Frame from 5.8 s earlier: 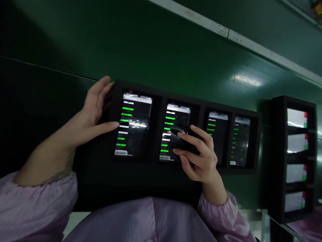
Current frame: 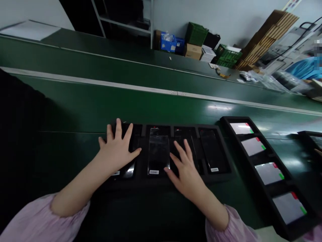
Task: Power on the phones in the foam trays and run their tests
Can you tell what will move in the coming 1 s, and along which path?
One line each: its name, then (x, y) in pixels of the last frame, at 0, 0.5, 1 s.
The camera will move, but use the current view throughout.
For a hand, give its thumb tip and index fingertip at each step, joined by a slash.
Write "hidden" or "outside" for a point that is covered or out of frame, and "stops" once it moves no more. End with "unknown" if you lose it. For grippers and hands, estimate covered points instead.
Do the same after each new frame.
left hand: (137, 145)/(127, 123) (134, 137)/(127, 119) (136, 135)/(130, 120)
right hand: (167, 164)/(169, 152) (154, 161)/(160, 142) (187, 149)/(190, 144)

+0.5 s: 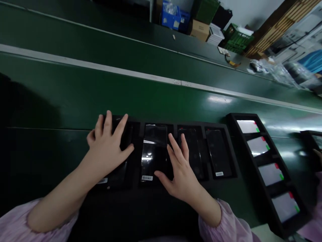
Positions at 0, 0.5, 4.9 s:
left hand: (131, 137)/(122, 114) (133, 135)/(126, 116) (105, 164)/(93, 125)
right hand: (155, 169)/(163, 145) (193, 153)/(197, 146) (156, 189)/(154, 176)

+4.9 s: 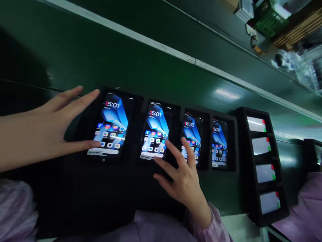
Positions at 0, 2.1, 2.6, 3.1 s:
left hand: (102, 135)/(90, 88) (119, 131)/(104, 85) (122, 132)/(107, 84) unknown
right hand: (155, 169)/(155, 157) (154, 154)/(160, 140) stops

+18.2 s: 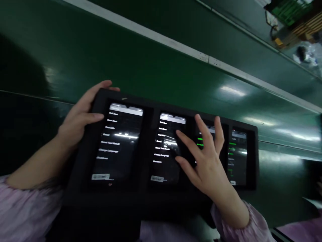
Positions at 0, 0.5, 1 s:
left hand: (112, 113)/(110, 82) (118, 118)/(109, 81) (104, 116)/(103, 85)
right hand: (175, 154)/(176, 134) (198, 150)/(188, 142) (184, 165)/(174, 162)

